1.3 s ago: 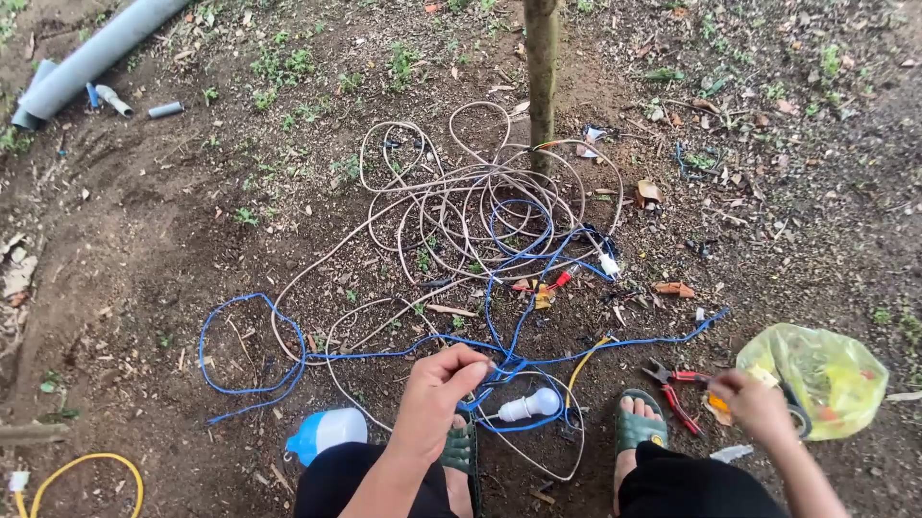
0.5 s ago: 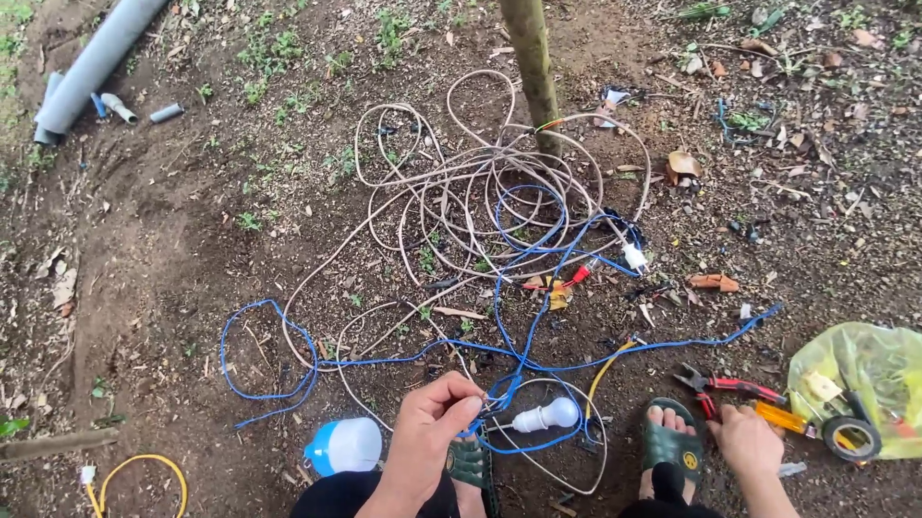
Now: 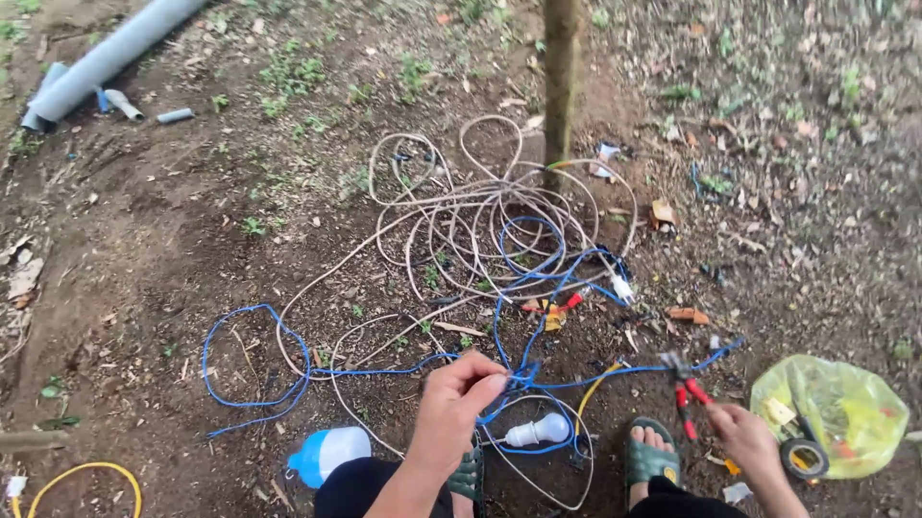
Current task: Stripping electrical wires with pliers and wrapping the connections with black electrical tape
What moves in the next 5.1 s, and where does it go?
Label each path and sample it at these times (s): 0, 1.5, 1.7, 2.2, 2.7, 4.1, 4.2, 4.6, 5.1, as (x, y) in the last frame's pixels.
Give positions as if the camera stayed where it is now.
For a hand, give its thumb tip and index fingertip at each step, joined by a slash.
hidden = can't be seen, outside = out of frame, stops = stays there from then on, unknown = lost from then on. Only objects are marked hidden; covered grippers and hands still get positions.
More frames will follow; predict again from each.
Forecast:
red and black pliers: (684, 386) (596, 436) (594, 438) (566, 475) (571, 493) (586, 440) (590, 436) (591, 437) (586, 424)
blue electrical wire: (519, 380) (496, 458) (497, 466) (470, 443) (506, 478) (482, 430) (479, 448) (471, 458) (491, 455)
left hand: (501, 382)/(510, 383) (487, 448)/(491, 443) (485, 455)/(496, 450) (493, 509)/(500, 501) outside/(502, 517) (513, 471)/(519, 466) (515, 459)/(524, 452) (509, 471)/(520, 461) (512, 448)/(518, 441)
right hand: (714, 410)/(710, 417) (633, 499)/(599, 458) (638, 509)/(593, 454) (600, 509)/(595, 488) (596, 510)/(603, 498) (620, 469)/(621, 466) (606, 469)/(610, 444) (620, 469)/(624, 471) (610, 465)/(608, 436)

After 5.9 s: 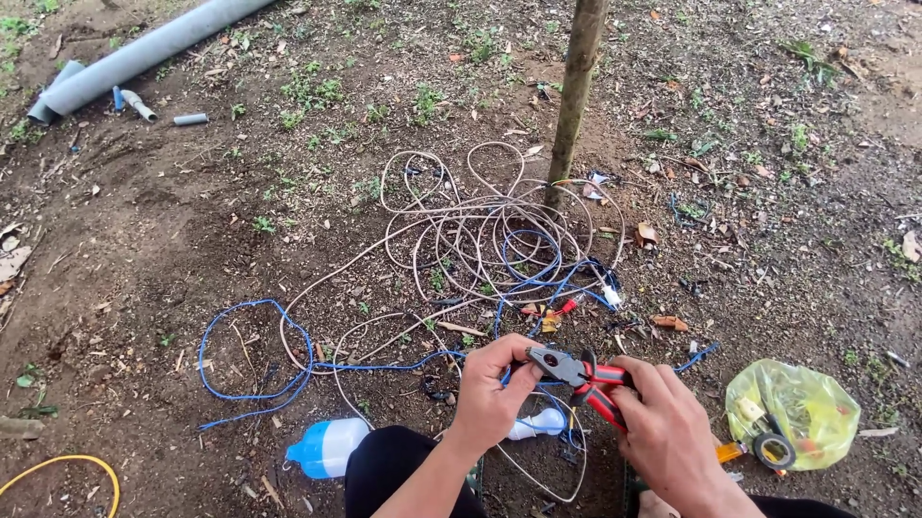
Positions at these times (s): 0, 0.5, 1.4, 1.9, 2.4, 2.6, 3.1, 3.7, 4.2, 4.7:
red and black pliers: (585, 377) (585, 402) (586, 413) (581, 398) (593, 374) (590, 381) (586, 392) (715, 335) (689, 456) (689, 456)
blue electrical wire: (521, 374) (521, 364) (544, 396) (524, 399) (527, 385) (528, 391) (527, 383) (533, 372) (531, 370) (558, 384)
left hand: (544, 368)/(552, 364) (532, 411)/(547, 406) (535, 413)/(546, 419) (540, 389)/(543, 384) (534, 369)/(536, 360) (541, 381)/(543, 373) (545, 387)/(548, 382) (528, 357)/(536, 350) (524, 367)/(530, 362) (541, 380)/(551, 379)
right hand: (616, 408)/(614, 393) (622, 409)/(615, 398) (613, 425)/(593, 387) (595, 432)/(587, 428) (613, 423)/(598, 387) (609, 417)/(595, 387) (629, 428)/(617, 408) (717, 369)/(737, 374) (704, 419)/(715, 401) (579, 392)/(569, 373)

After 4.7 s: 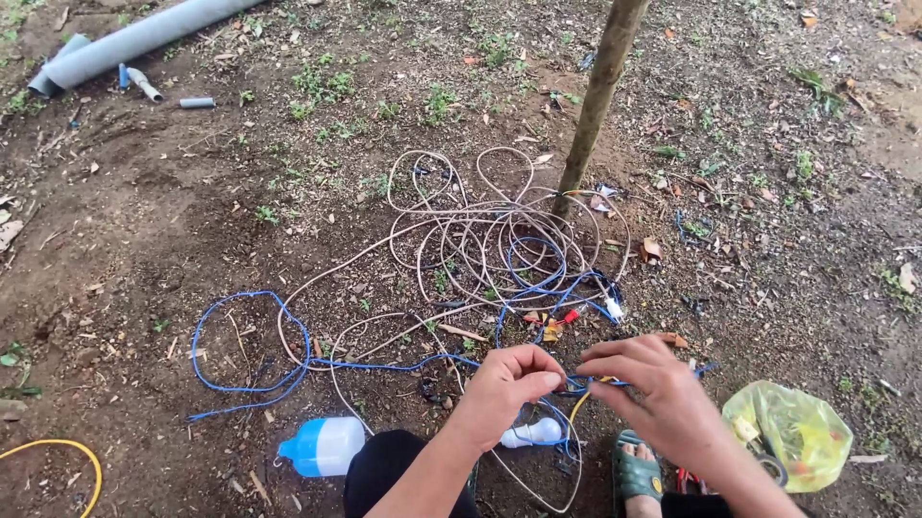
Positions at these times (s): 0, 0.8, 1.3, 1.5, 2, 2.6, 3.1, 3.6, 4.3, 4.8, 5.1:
red and black pliers: (686, 478) (686, 478) (694, 449) (672, 456) (911, 425) (650, 349) (595, 352) (580, 367) (572, 376) (574, 378) (578, 388)
blue electrical wire: (569, 384) (447, 339) (463, 339) (459, 341) (495, 370) (493, 373) (494, 389) (508, 392) (514, 404) (518, 394) (522, 395)
left hand: (553, 380)/(562, 379) (406, 303)/(414, 302) (423, 317)/(432, 314) (434, 324)/(442, 317) (494, 347)/(504, 343) (489, 350)/(489, 352) (495, 354)/(491, 360) (508, 372)/(507, 378) (518, 382)/(518, 389) stops
right hand: (590, 393)/(580, 374) (651, 504)/(657, 512) (649, 489)/(661, 494) (653, 505)/(653, 497) (851, 507)/(882, 428) (659, 464)/(667, 413) (632, 393)/(620, 387) (644, 402)/(626, 375) (647, 405)/(626, 377) (651, 404)/(637, 385) (653, 431)/(625, 410)

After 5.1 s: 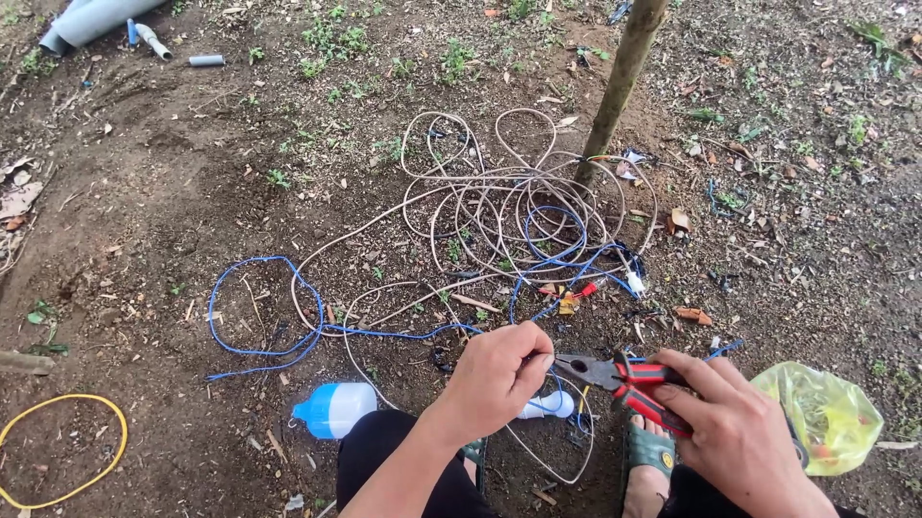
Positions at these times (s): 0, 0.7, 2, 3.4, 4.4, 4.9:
red and black pliers: (625, 381) (623, 367) (616, 376) (624, 364) (626, 355) (623, 351)
left hand: (544, 360)/(544, 362) (536, 342)/(546, 347) (542, 360)/(546, 369) (549, 340)/(558, 345) (557, 345)/(568, 329) (557, 346)/(568, 329)
right hand: (681, 416)/(653, 393) (678, 401)/(659, 367) (671, 399)/(659, 370) (645, 409)/(652, 371) (668, 383)/(666, 353) (677, 369)/(676, 337)

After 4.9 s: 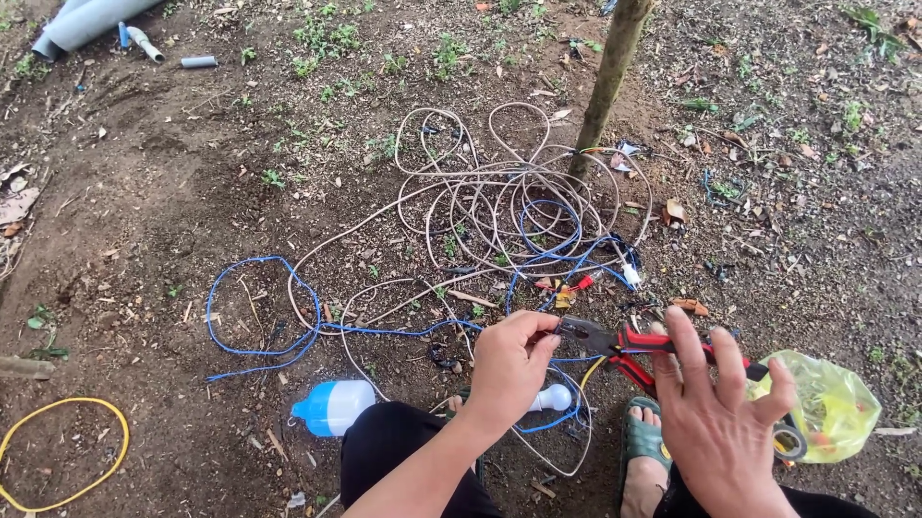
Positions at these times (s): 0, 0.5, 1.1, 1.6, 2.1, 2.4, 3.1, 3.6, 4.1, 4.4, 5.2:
red and black pliers: (618, 347) (618, 350) (620, 346) (619, 348) (613, 351) (606, 353) (612, 348) (612, 347) (902, 350) (789, 455) (710, 462)
black electrical tape roll: (787, 442) (787, 442) (787, 442) (787, 442) (787, 442) (787, 442) (787, 442) (787, 442) (787, 442) (787, 442) (784, 416)
blue electrical wire: (556, 360) (560, 362) (554, 360) (554, 361) (553, 360) (548, 361) (533, 348) (534, 350) (529, 343) (533, 335) (513, 312)
left hand: (552, 343)/(562, 325) (554, 340)/(562, 326) (551, 334)/(560, 326) (554, 337)/(560, 331) (550, 335)/(557, 332) (540, 336)/(548, 334) (527, 327)/(535, 323) (529, 330)/(539, 325) (519, 335)/(520, 337) (513, 328)/(517, 328) (477, 306)/(480, 293)
right hand: (672, 364)/(670, 332) (669, 364)/(667, 331) (665, 359)/(669, 335) (665, 368)/(668, 346) (650, 364)/(655, 339) (651, 371)/(648, 347) (659, 368)/(658, 349) (659, 376)/(652, 351) (860, 406)/(873, 385) (761, 489)/(773, 478) (726, 458)/(738, 457)

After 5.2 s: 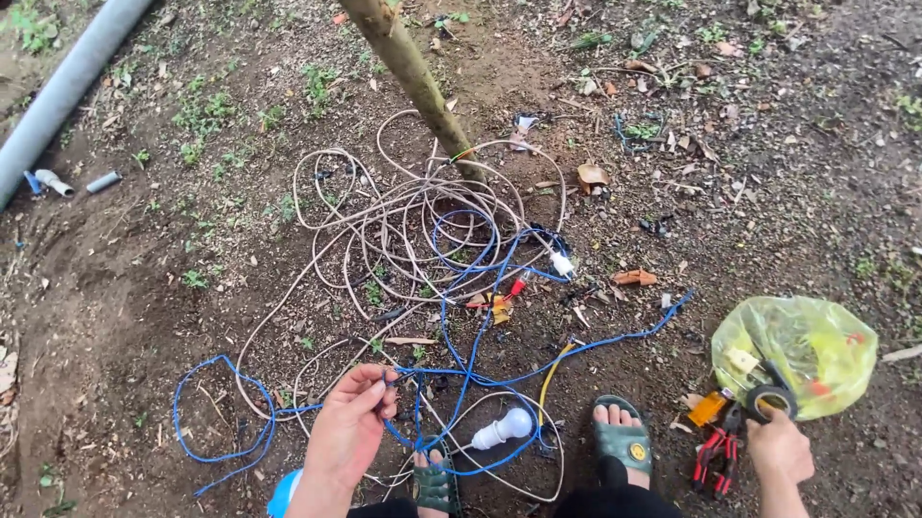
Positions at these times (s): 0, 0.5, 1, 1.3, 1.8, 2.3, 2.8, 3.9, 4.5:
black electrical tape roll: (771, 403) (641, 406) outside outside outside outside outside outside outside
blue electrical wire: (425, 377) (423, 418) (351, 446) (345, 444) (357, 456) (376, 440) (384, 454) (423, 409) (432, 394)
left hand: (381, 387)/(379, 372) (416, 440)/(421, 392) (389, 495)/(380, 462) (382, 497)/(373, 463) (385, 499)/(386, 471) (403, 485)/(400, 451) (406, 494)/(403, 460) (426, 466)/(436, 423) (434, 453)/(446, 419)
right hand: (753, 420)/(768, 413) (706, 372)/(685, 356) outside/(432, 482) outside/(404, 496) outside/(443, 508) (460, 504)/(460, 497) (465, 503)/(465, 500) (463, 484)/(457, 480) (461, 492)/(450, 432)

